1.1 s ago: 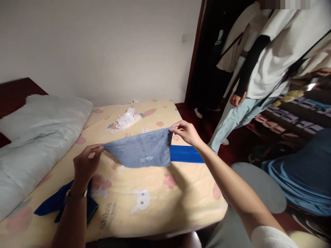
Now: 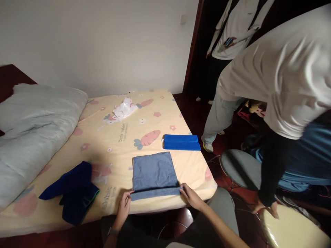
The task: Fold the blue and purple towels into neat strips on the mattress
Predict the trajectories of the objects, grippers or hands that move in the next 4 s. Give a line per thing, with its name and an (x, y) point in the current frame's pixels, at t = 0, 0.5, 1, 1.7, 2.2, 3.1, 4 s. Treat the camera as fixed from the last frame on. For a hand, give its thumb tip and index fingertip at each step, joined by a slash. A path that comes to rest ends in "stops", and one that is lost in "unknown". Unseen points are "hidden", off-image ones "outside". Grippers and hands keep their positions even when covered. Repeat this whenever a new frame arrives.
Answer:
grey-purple towel with white lettering: (155, 176) (155, 177) (155, 177) (154, 172) (154, 170) (153, 170) (153, 168)
left hand: (130, 196)/(132, 194) (133, 195)/(136, 189) (134, 205)/(135, 198) (133, 190)/(133, 188) (133, 180)/(133, 179) (134, 182)/(133, 186) (136, 177)/(135, 180)
right hand: (181, 189)/(181, 189) (178, 183)/(177, 183) (182, 193)/(178, 188) (177, 179)/(175, 178) (186, 171)/(184, 172) (173, 173)/(174, 172) (174, 170)/(173, 171)

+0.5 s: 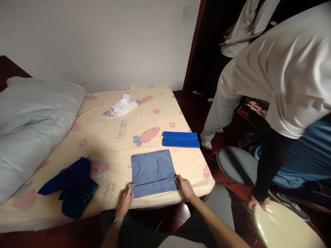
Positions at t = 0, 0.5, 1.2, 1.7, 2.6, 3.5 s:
grey-purple towel with white lettering: (154, 174) (153, 173) (152, 169) (152, 167) stops
left hand: (132, 191)/(134, 185) (133, 200)/(134, 194) (132, 186)/(132, 184) (132, 176)/(132, 175) (133, 178)/(132, 182) (135, 174)/(134, 177)
right hand: (176, 180)/(175, 179) (180, 189)/(176, 185) (176, 176)/(173, 174) (184, 168)/(182, 169) (172, 170)/(173, 168) (172, 167)/(171, 168)

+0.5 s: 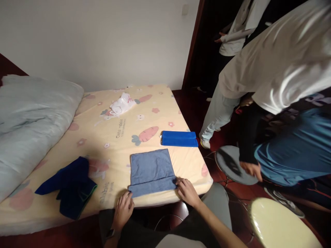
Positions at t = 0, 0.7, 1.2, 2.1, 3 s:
grey-purple towel with white lettering: (152, 172) (151, 168) (151, 166) stops
left hand: (131, 199)/(133, 193) (130, 185)/(131, 183) (131, 175)/(130, 174) (132, 177)/(131, 181) (133, 173)/(133, 176)
right hand: (179, 188)/(175, 183) (174, 175)/(172, 173) (183, 167)/(181, 168) (171, 168)/(172, 167) (171, 166)/(170, 166)

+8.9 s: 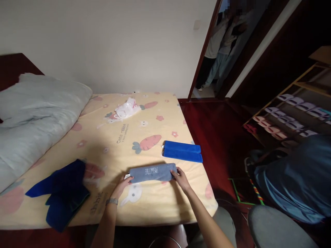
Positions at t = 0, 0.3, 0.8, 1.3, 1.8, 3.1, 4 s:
grey-purple towel with white lettering: (153, 172) (154, 175) (159, 177) (163, 180) (161, 180) (182, 162) (183, 167)
left hand: (134, 177)/(132, 176) (143, 188)/(141, 178) (158, 182)/(157, 172) (160, 185)/(160, 175) (158, 187)/(158, 170) unknown
right hand: (171, 169)/(171, 169) (164, 169)/(162, 162) (159, 176)/(158, 163) (165, 184)/(169, 171) (165, 185)/(169, 171) (203, 164)/(202, 167) (215, 184)/(214, 183)

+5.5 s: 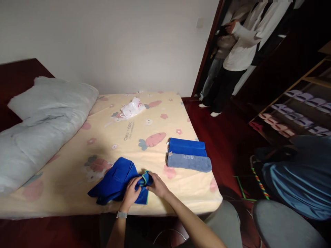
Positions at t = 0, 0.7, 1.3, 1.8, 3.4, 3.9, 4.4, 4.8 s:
blue towel with green trim: (139, 189) (131, 185) (144, 182) (161, 186) (171, 186) outside (158, 207) (159, 182)
dark blue towel: (114, 179) (108, 180) (82, 171) stops
left hand: (138, 183)/(141, 176) (119, 176)/(121, 171) (115, 170)/(117, 173) (155, 177)/(154, 179) (117, 162)/(117, 168) unknown
right hand: (147, 187)/(149, 171) (134, 174)/(135, 174) (154, 165)/(159, 173) (180, 166)/(181, 172) (220, 171)/(215, 176) (301, 196)/(288, 187) (232, 171)/(228, 167) (195, 159)/(194, 158)

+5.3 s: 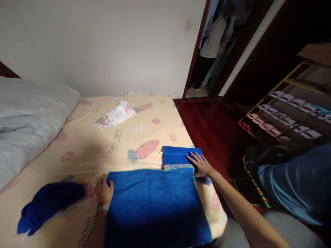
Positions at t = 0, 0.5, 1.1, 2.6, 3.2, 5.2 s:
grey-purple towel with white lettering: (185, 167) (181, 156) (177, 141) (181, 144) stops
blue towel with green trim: (155, 207) (155, 195) (155, 193) (147, 211) (145, 212) (130, 213)
folded bright blue towels: (180, 155) (180, 146) (176, 133) (181, 135) stops
left hand: (110, 179)/(107, 176) (110, 190)/(107, 187) (109, 190)/(107, 188) (215, 238)/(216, 234) unknown
right hand: (196, 174)/(187, 156) (184, 155)/(181, 142) (182, 143)/(179, 131) (188, 163)/(189, 165) (181, 159)/(181, 159) (157, 165)/(159, 164)

